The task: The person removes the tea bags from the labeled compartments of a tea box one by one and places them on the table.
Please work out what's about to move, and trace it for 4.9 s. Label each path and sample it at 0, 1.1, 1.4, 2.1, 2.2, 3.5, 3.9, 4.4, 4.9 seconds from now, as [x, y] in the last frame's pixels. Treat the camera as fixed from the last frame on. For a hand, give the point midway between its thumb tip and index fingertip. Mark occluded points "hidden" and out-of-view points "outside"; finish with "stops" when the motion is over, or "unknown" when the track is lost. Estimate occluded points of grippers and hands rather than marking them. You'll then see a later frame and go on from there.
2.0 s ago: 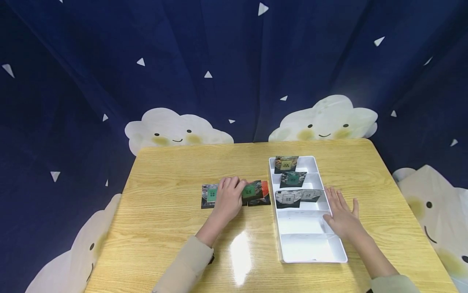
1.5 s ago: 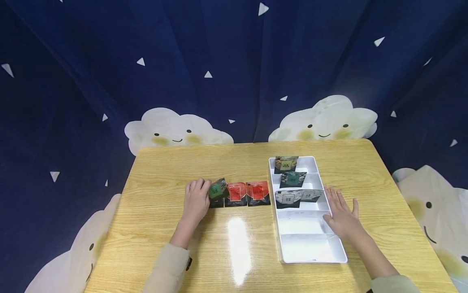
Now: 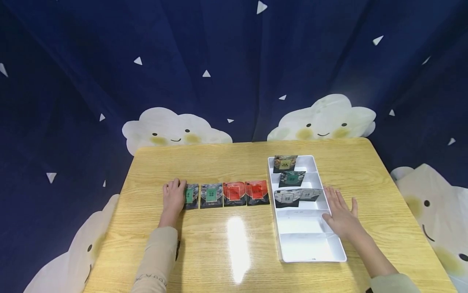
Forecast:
left hand: [186, 186] [188, 186] [189, 185] [216, 174] [225, 174] [291, 188] [289, 189] [290, 190] [293, 190]

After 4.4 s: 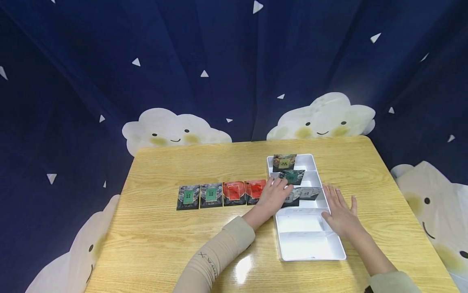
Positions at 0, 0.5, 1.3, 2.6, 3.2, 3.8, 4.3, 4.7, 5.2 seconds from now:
silver tea bag packet: [290, 197] [294, 197] [270, 192] [261, 215] [262, 218] [262, 219] [262, 220] [259, 218] [259, 218]
left hand: [289, 189] [292, 189] [264, 184] [261, 204] [261, 206] [261, 206] [261, 204] [268, 192] [291, 187]

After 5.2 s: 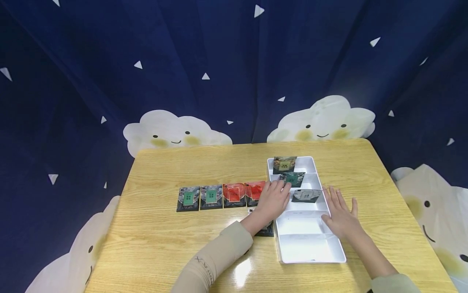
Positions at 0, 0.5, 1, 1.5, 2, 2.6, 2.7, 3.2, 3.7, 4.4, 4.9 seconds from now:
silver tea bag packet: [306, 195] [306, 195] [306, 195] [311, 196] [309, 194] [297, 188] [290, 189] [256, 196] [236, 208] [233, 220] [236, 220]
left hand: [291, 189] [306, 189] [309, 192] [309, 191] [305, 190] [290, 184] [282, 184] [251, 191] [235, 201] [233, 207] [234, 209]

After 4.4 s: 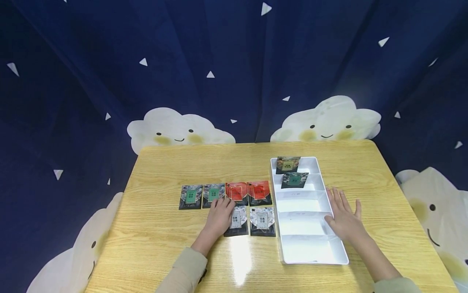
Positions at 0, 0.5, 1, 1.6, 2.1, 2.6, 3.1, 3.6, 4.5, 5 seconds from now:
left hand: [236, 206] [236, 208] [235, 208] [236, 206] [251, 190] [282, 176] [295, 173] [298, 175] [299, 177] [295, 171]

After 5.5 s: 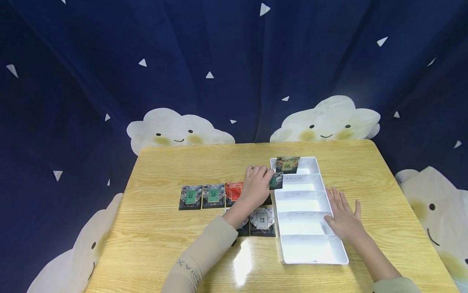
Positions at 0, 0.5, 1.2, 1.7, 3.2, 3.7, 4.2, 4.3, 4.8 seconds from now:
dark green tea bag packet: [273, 181] [240, 193] [210, 216] [211, 223] [212, 223] [208, 222] stops
left hand: [271, 175] [237, 190] [212, 209] [212, 212] [215, 207] [232, 188] [266, 170] [272, 168] [286, 162]

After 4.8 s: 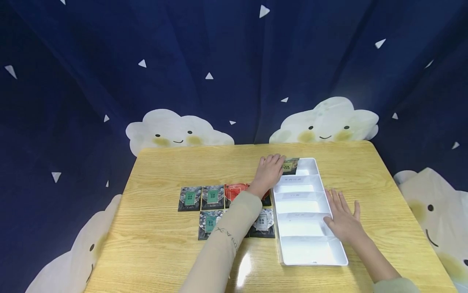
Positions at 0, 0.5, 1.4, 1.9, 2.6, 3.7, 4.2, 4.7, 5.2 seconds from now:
gold tea bag packet: [289, 166] [290, 166] [293, 170] [294, 168] [270, 171] [204, 199] [185, 215] [185, 225] [187, 225]
left hand: [286, 163] [289, 163] [288, 168] [287, 166] [260, 171] [196, 197] [180, 208] [181, 215] [182, 215]

